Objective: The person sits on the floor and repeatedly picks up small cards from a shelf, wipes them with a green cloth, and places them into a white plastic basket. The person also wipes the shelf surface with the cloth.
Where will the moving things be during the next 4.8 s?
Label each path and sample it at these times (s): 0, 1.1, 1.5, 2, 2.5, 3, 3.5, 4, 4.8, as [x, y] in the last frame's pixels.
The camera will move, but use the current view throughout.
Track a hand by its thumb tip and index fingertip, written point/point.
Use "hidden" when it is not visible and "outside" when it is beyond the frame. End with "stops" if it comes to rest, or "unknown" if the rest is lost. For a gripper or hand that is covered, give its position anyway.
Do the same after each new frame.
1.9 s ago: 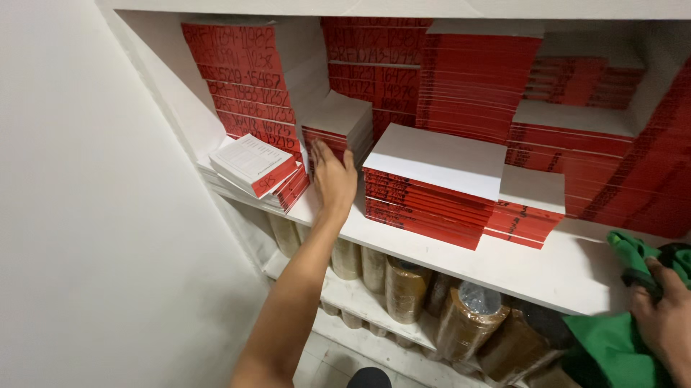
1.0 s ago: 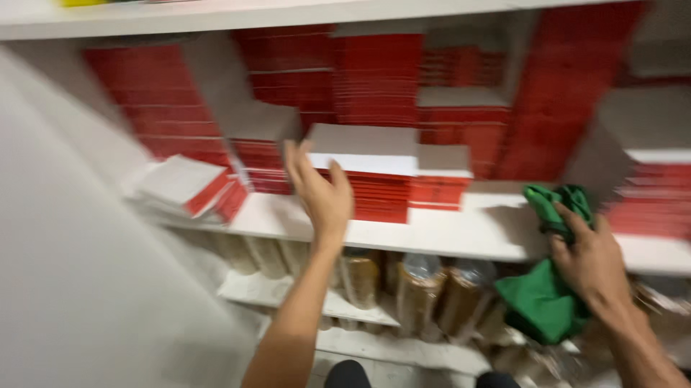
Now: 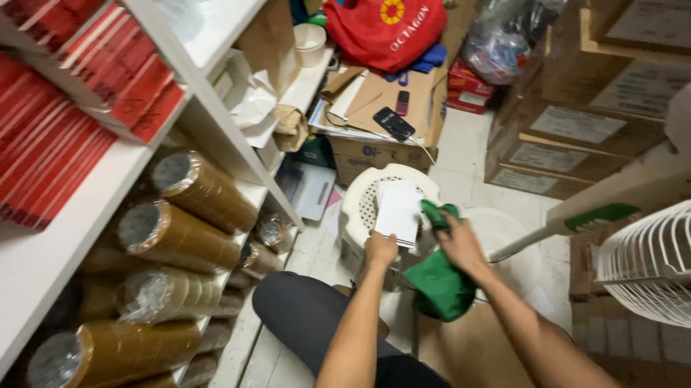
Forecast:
green cloth: [441, 269] [254, 253] [65, 321] [68, 355] [64, 364] [70, 353] [5, 312] [50, 356] [69, 294]
small white pad with photo backing: [397, 212] [138, 274] outside outside outside outside outside outside outside
left hand: [393, 234]/[376, 234] [148, 290]/[140, 289] outside outside outside outside outside outside outside
right hand: [438, 232]/[441, 212] [250, 223]/[225, 184] outside outside outside outside outside outside outside

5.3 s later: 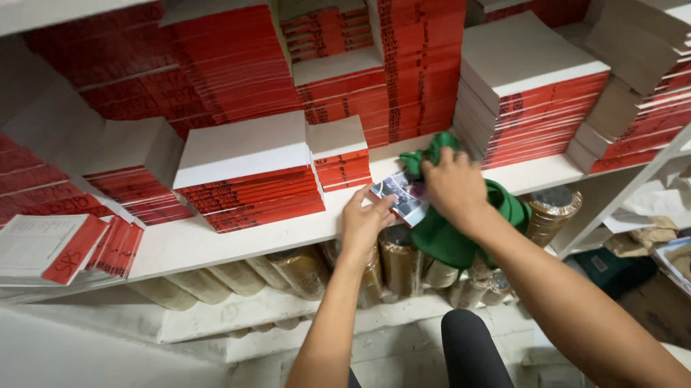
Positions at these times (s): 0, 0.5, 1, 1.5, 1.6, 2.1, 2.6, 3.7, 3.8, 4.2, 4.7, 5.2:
green cloth: [459, 210] [457, 210] [450, 211] [453, 207] [454, 208] [454, 208] [452, 202] outside outside outside outside outside
small white pad with photo backing: [403, 197] [329, 179] [36, 83] [105, 141] [108, 139] [105, 135] [119, 128] hidden hidden hidden hidden hidden
left hand: [393, 197]/[373, 182] [321, 204]/[302, 176] [44, 140]/[23, 111] [128, 173]/[135, 153] [137, 174]/[137, 152] [134, 168]/[126, 155] [142, 139]/[134, 138] [549, 297]/[551, 295] [587, 332]/[591, 333] outside outside outside
right hand: [431, 173]/[427, 169] [445, 172]/[439, 151] [438, 175]/[434, 147] [443, 174]/[441, 148] [444, 177]/[442, 150] [444, 178]/[441, 149] [442, 177]/[441, 146] outside outside outside outside outside

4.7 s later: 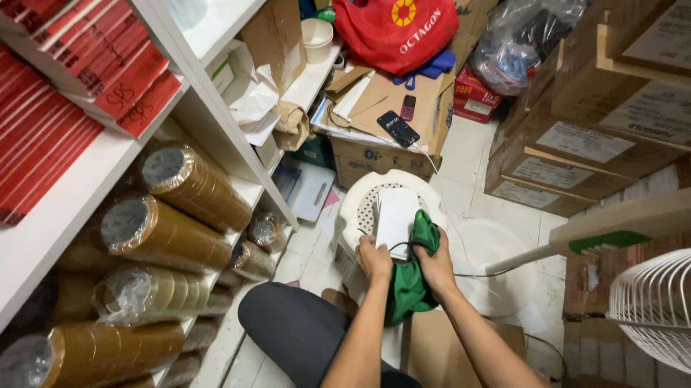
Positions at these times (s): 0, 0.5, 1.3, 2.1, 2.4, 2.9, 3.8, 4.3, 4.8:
green cloth: [413, 272] [411, 270] [138, 318] outside outside [7, 347] [50, 315] outside outside
small white pad with photo backing: [396, 219] [394, 216] outside outside hidden outside outside hidden outside
left hand: [383, 243]/[374, 239] [390, 238]/[383, 235] outside outside outside outside outside outside outside
right hand: [412, 246]/[438, 226] [413, 244]/[439, 226] [120, 299]/[112, 205] outside outside outside outside outside outside

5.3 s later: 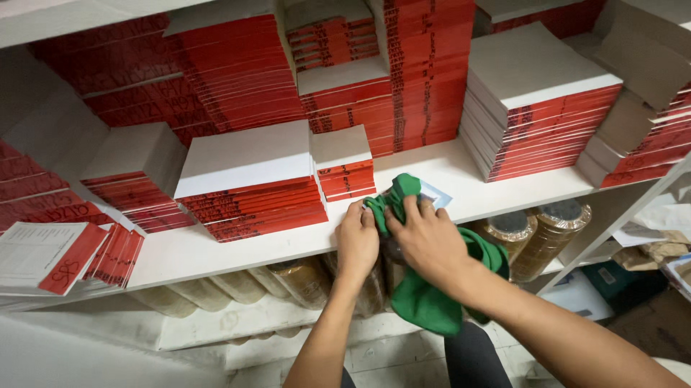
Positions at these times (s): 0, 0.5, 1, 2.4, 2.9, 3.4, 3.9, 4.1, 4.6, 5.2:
green cloth: [432, 264] [434, 266] [432, 261] [441, 211] [438, 213] [438, 213] [448, 224] [462, 243] outside outside
small white pad with photo backing: [419, 202] [416, 199] [412, 203] [117, 143] [112, 141] [115, 139] [110, 153] stops
left hand: [367, 207]/[369, 199] [363, 206]/[365, 198] [372, 204]/[362, 201] [129, 169]/[136, 144] [135, 172]/[119, 151] [139, 163]/[122, 149] [165, 171]/[154, 151] [333, 202]/[340, 193] [665, 376]/[681, 384] outside
right hand: [403, 231]/[388, 214] [399, 234]/[390, 220] [401, 228]/[391, 217] [433, 180]/[424, 161] [432, 185]/[422, 161] [431, 184]/[421, 161] [427, 194]/[425, 160] [457, 219]/[449, 176] outside outside

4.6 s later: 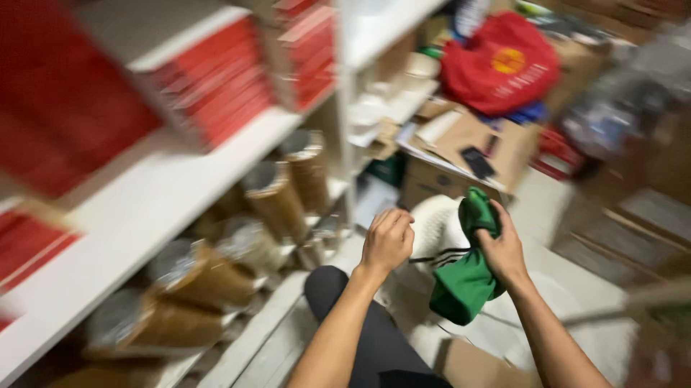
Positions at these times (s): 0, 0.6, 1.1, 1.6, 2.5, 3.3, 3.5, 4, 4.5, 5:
green cloth: [468, 262] [464, 289] [423, 263] [288, 224] [195, 256] [201, 235] [194, 272] [283, 201] [270, 127] [189, 256]
printed pad with brown backing: [451, 228] [450, 240] [403, 210] [151, 208] [72, 244] [75, 272] [100, 237] [94, 253] [102, 244] [116, 271]
left hand: [405, 223]/[412, 222] [441, 253]/[431, 249] [389, 218]/[389, 211] [120, 218]/[119, 209] [130, 286]/[14, 255] [148, 290]/[19, 258] [146, 292]/[23, 260] [104, 303]/[86, 276] [100, 286]/[104, 270] [99, 262]/[86, 239]
right hand: [478, 231]/[491, 198] [482, 260]/[481, 256] [445, 231]/[451, 214] [283, 186]/[291, 131] [142, 273]/[106, 255] [138, 243]/[131, 233] [139, 268]/[122, 258] [262, 152]/[223, 100] [236, 80]/[185, 32] [141, 253]/[85, 235]

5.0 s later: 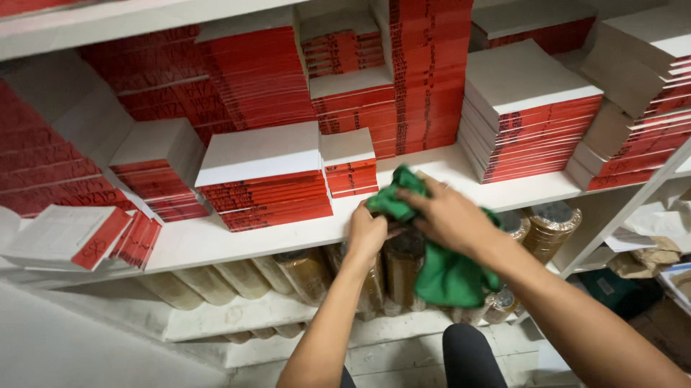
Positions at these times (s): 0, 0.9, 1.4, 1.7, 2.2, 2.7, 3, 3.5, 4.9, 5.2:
green cloth: [443, 246] [455, 227] [455, 222] [452, 222] [452, 222] [454, 216] [453, 218] [452, 218] [451, 212] [460, 230]
printed pad with brown backing: [396, 224] [396, 209] [400, 205] [300, 190] [90, 85] [127, 143] [128, 139] [125, 141] [125, 138] [112, 139]
left hand: [391, 213]/[388, 195] [390, 214]/[378, 201] [377, 223]/[365, 202] [288, 217]/[278, 194] [87, 142]/[84, 124] [145, 171]/[149, 152] [151, 170]/[138, 154] [158, 164]/[115, 157] [163, 163]/[109, 157] [273, 155]/[254, 136]
right hand: [418, 224]/[401, 194] [419, 205]/[413, 199] [438, 188]/[437, 173] [438, 189]/[437, 166] [437, 184]/[435, 161] [446, 189]/[441, 162] [444, 191]/[440, 164] [444, 191]/[440, 163] [439, 189]/[441, 160] [443, 199]/[446, 166]

